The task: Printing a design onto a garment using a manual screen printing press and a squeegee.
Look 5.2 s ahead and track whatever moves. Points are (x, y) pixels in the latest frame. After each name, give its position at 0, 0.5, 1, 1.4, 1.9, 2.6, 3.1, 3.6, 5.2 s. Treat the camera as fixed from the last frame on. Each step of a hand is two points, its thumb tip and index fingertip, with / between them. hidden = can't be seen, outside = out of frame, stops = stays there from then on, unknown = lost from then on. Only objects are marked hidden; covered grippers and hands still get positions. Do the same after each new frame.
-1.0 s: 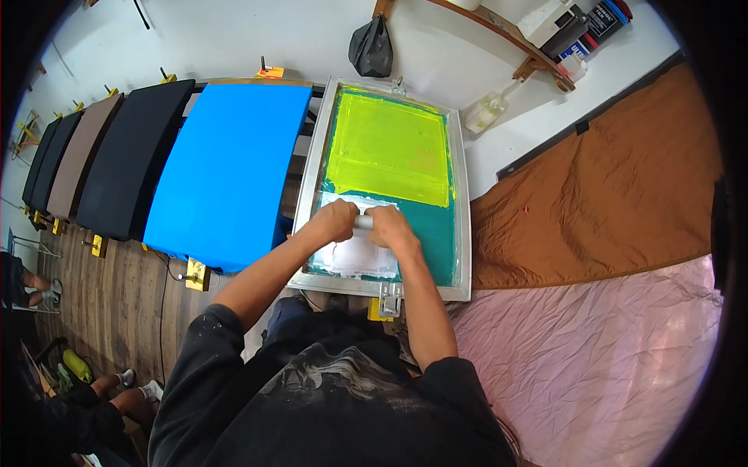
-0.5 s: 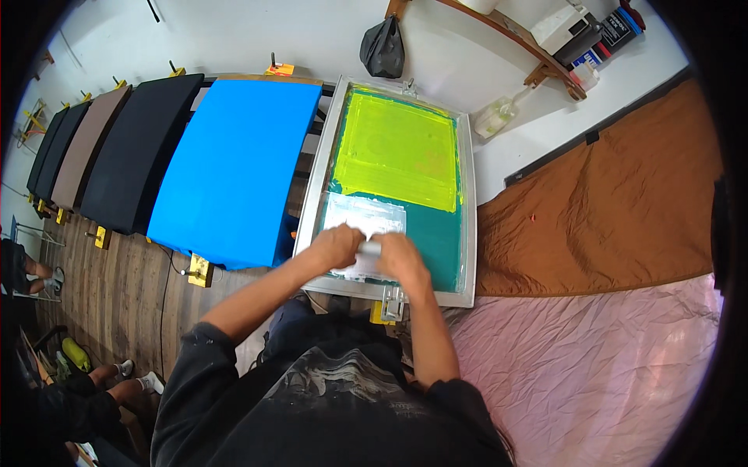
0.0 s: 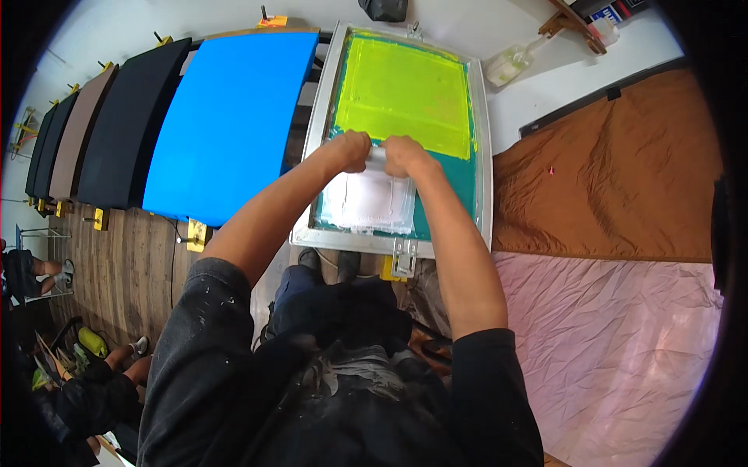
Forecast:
metal-handled squeegee: (376, 155) (376, 174) (375, 201) (374, 175) (366, 222) (369, 215) (371, 185) (372, 162) (373, 148)
left hand: (354, 161)/(357, 154) (356, 179)/(360, 170) (352, 205)/(356, 199) (350, 188)/(353, 181) (349, 224)/(365, 210) (350, 217)/(366, 203) (352, 187)/(364, 178) (354, 169)/(363, 163) (351, 155)/(354, 149)
right hand: (392, 166)/(383, 158) (393, 185)/(383, 175) (390, 212)/(382, 201) (392, 191)/(387, 180) (383, 225)/(376, 212) (385, 220)/(380, 204) (386, 187)/(381, 175) (390, 174)/(384, 163) (389, 156)/(384, 148)

